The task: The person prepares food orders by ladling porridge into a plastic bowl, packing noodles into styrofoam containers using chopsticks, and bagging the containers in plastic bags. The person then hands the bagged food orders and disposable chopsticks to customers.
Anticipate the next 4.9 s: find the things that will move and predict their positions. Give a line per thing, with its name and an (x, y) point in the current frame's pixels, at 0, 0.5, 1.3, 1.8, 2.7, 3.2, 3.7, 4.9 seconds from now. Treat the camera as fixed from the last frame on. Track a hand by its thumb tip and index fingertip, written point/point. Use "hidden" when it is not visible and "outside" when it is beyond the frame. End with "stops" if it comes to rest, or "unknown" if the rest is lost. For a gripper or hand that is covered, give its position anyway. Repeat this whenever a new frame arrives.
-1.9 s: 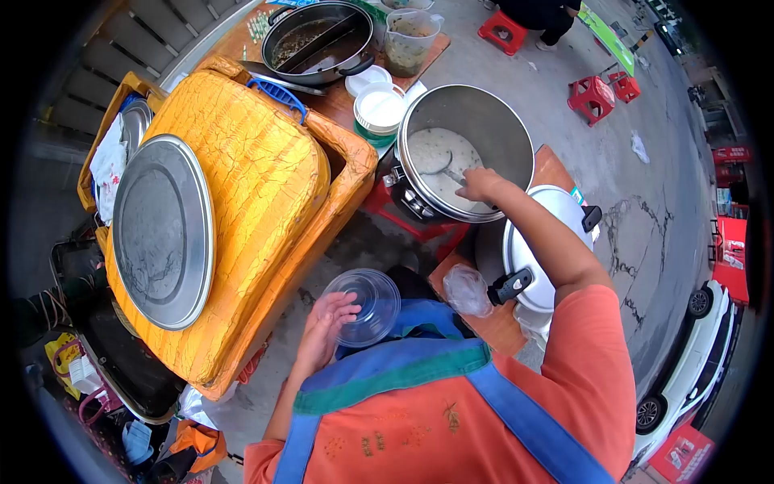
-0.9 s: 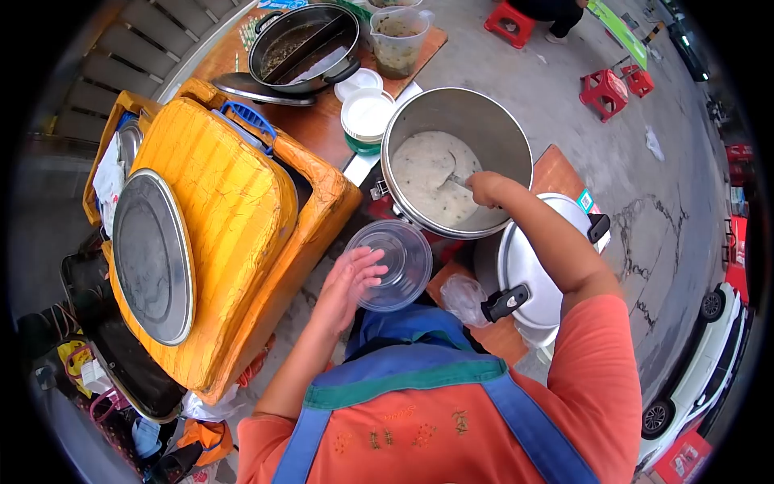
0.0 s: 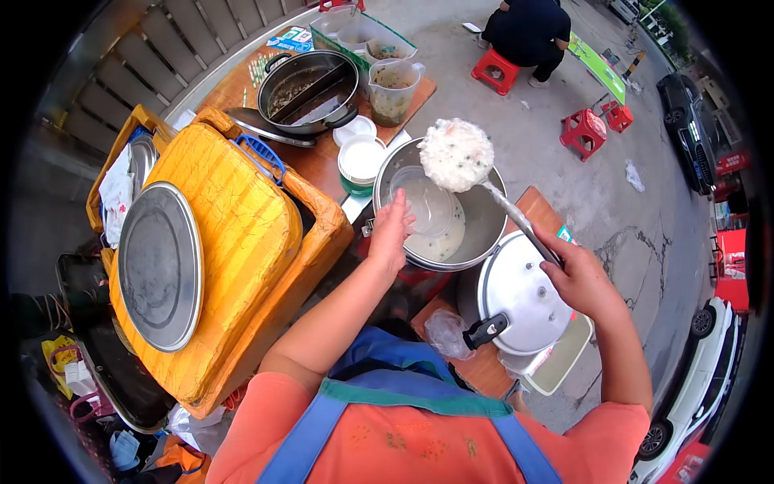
clear plastic bowl: (423, 206) (436, 200) (388, 279) (400, 255) (423, 205) (427, 209) (381, 262) hidden
metal ladle: (486, 184) (492, 193) (437, 214) (415, 213) (486, 179) (508, 182) (438, 204) hidden
round steel pot lid: (160, 266) (160, 266) (160, 266) (160, 266) (160, 266) (160, 266) (160, 266) (382, 196)
left hand: (398, 191)/(400, 200) (400, 187)/(423, 186) (344, 272)/(374, 263) unknown
right hand: (544, 266)/(534, 223) (565, 284)/(548, 252) (470, 230)/(468, 227) (449, 233)/(436, 225) (565, 275)/(551, 236) (570, 284)/(569, 244) (473, 220)/(466, 213) (475, 183)/(474, 155)

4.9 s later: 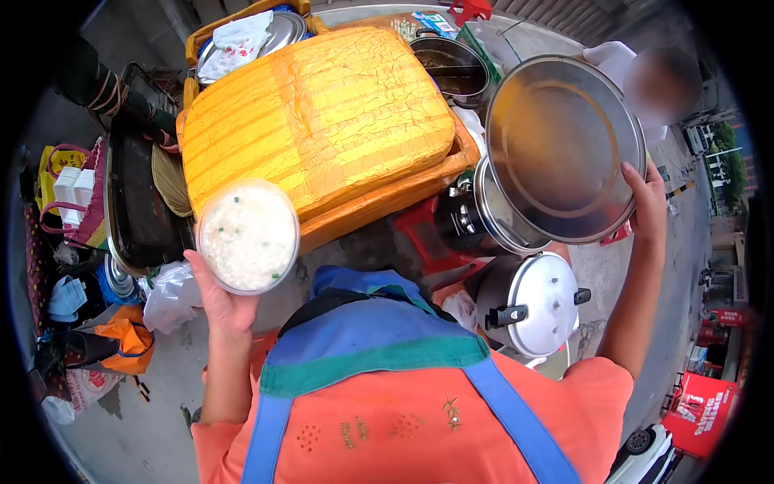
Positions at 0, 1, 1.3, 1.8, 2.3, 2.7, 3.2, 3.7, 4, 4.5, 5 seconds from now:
clear plastic bowl: hidden (280, 157) (288, 144) stops
round steel pot lid: (565, 149) (520, 189) stops
clear plastic bowl lid: hidden hidden hidden hidden hidden hidden (98, 351) (85, 324) (90, 333) (98, 316) (98, 295)
spare clear plastic lids: hidden hidden hidden hidden hidden (120, 348) (102, 350) (95, 319) (105, 327) (105, 341) (105, 344)
right hand: (615, 161)/(612, 154) (369, 184)/(360, 122) (326, 162)/(313, 112) (365, 118)/(361, 87) (108, 273)/(97, 252) (110, 255)/(107, 246) (111, 255)/(108, 248) (84, 329)/(85, 326) (89, 332)/(89, 331) (103, 319)/(101, 316) (109, 284)/(111, 282)

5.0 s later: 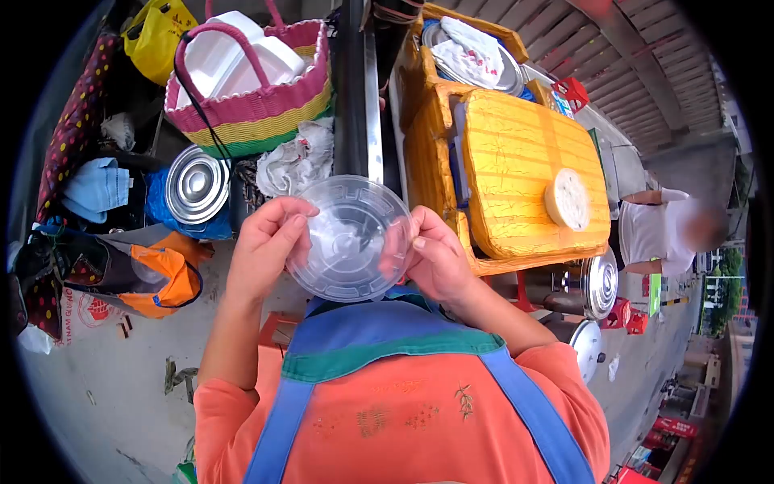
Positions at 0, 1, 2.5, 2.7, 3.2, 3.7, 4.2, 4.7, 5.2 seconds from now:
clear plastic bowl lid: (348, 237) (566, 198) (570, 201) stops
thin clear plastic bag: hidden hidden hidden hidden hidden hidden (343, 263) (403, 288) (482, 320)
crumpled clear plastic bag: hidden hidden hidden hidden hidden hidden hidden (380, 281) (466, 313)
left hand: (299, 217)/(312, 206) (558, 178)/(551, 169) (559, 190)/(550, 185) (559, 193)/(547, 187) (546, 236)/(538, 215) (328, 307)/(325, 303) (317, 314)/(317, 309) (339, 302)/(340, 285) (458, 321)/(471, 308)
right hand: (417, 238)/(414, 235) (583, 196)/(578, 186) (590, 198)/(576, 192) (587, 200)/(573, 192) (597, 238)/(598, 224) (358, 333)/(343, 326) (352, 268)/(347, 272) (468, 278)/(474, 274) (503, 328)/(518, 317)

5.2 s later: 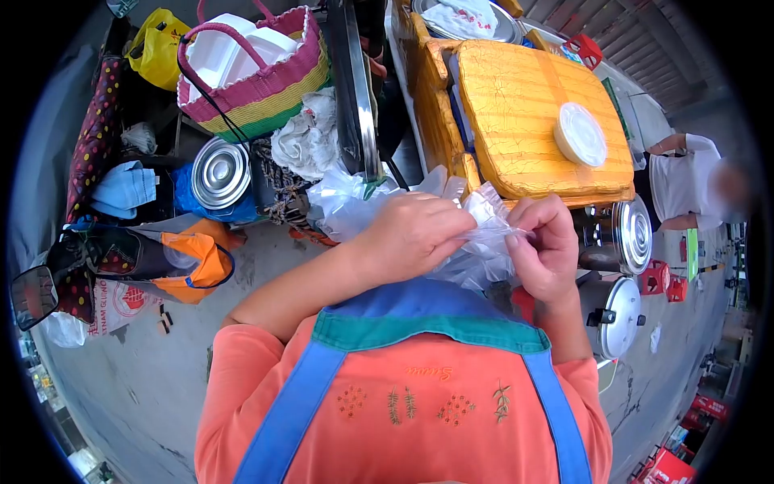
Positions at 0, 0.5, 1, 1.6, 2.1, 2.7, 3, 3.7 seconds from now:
thin clear plastic bag: (478, 236) (434, 247) (478, 213) (444, 242) (437, 202) (521, 212) (596, 208) (617, 187)
crumpled clear plastic bag: (466, 236) (422, 254) (212, 126) (314, 124) (313, 134) (313, 134) hidden hidden
left hand: (456, 243)/(466, 225) (414, 264)/(427, 238) (165, 136)/(186, 108) (341, 134)/(342, 133) (404, 182)/(396, 117) (428, 169)/(435, 167) (541, 179)/(557, 183) (591, 176)/(577, 155)
right hand: (500, 241)/(514, 226) (462, 279)/(455, 274) (541, 218)/(543, 212) (507, 241)/(508, 234) (483, 198)/(485, 189) (596, 228)/(569, 234) (622, 183)/(609, 174) (633, 179)/(614, 166)

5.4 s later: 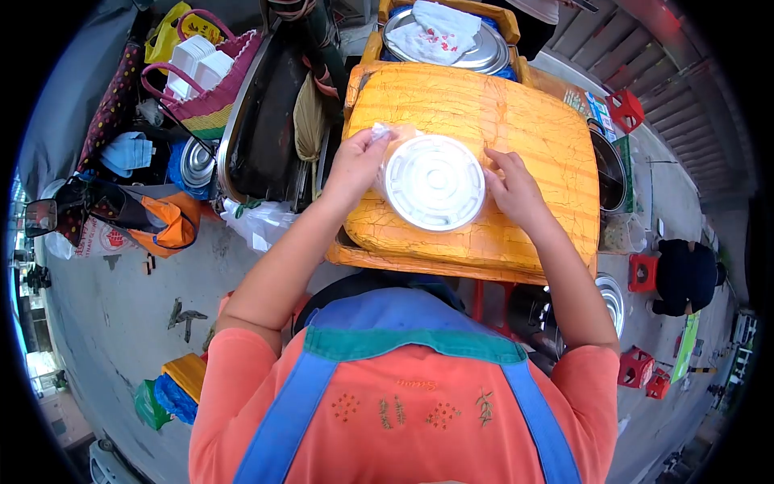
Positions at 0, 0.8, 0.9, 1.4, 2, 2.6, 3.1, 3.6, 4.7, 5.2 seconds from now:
thin clear plastic bag: (426, 177) (433, 183) (437, 188) (447, 186) (455, 233) (423, 184) (439, 187) (422, 185) (418, 191) (427, 183)
small disposable plastic spoon: hidden hidden hidden hidden (477, 405) (447, 200) hidden hidden hidden hidden
left hand: (395, 138)/(401, 133) (364, 182)/(361, 153) (366, 206)/(357, 174) (429, 229)/(443, 204) (365, 264)/(360, 236) (378, 201)/(385, 184) (409, 201)/(409, 193) (404, 168)/(427, 139) (457, 148)/(464, 166) (436, 157)/(426, 150)
right hand: (485, 174)/(487, 163) (445, 346)/(456, 340) (425, 375)/(432, 370) (486, 399)/(485, 397) (470, 401)/(475, 403) (442, 208)/(459, 209) (459, 227)/(475, 231) (517, 183)/(508, 188) (431, 210)/(434, 196) (455, 143)/(446, 158)

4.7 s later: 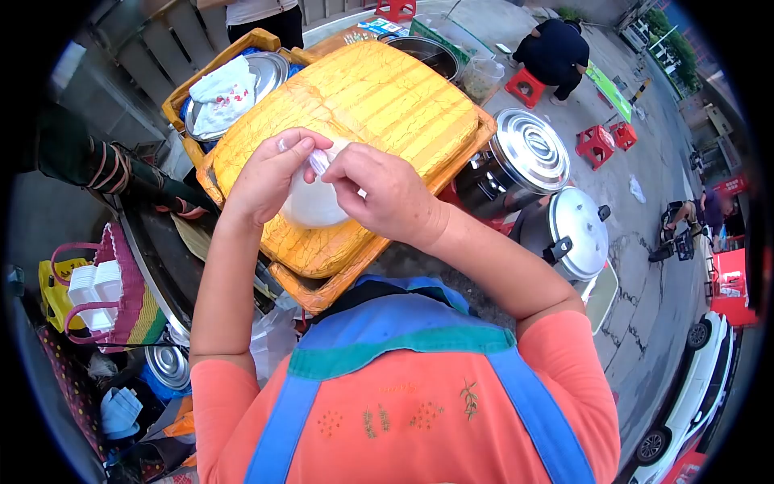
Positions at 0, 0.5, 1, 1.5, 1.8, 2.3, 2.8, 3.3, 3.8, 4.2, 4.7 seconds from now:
clear plastic bowl: (317, 194) (317, 194) (317, 194) (317, 194) (317, 194) (317, 194) (317, 194) (317, 194) (317, 194) (485, 255) (536, 312)
clear plastic bowl lid: (317, 190) (317, 190) (317, 190) (317, 190) (317, 190) (317, 190) (317, 190) (317, 190) (317, 190) (488, 252) (537, 311)
thin clear plastic bag: (317, 184) (318, 176) (320, 181) (331, 184) (336, 196) (337, 198) (341, 191) (322, 186) (327, 187) (513, 246) (545, 309)
left hand: (311, 135)/(327, 142) (304, 154)/(294, 155) (311, 231)/(299, 243) (265, 181)/(274, 198) (271, 148)/(279, 150) (325, 176)/(320, 172) (319, 172)/(322, 168) (306, 187)/(304, 178) (298, 162)/(296, 154) (334, 202)/(342, 192) (507, 244)/(511, 238)
right hand: (337, 182)/(328, 172) (307, 133)/(312, 152) (332, 133)/(339, 136) (299, 124)/(300, 143) (282, 178)/(293, 174) (331, 135)/(327, 144) (328, 159)/(321, 163) (325, 168)/(326, 165) (319, 158)/(316, 166) (531, 240)/(519, 249) (548, 306)/(543, 309)

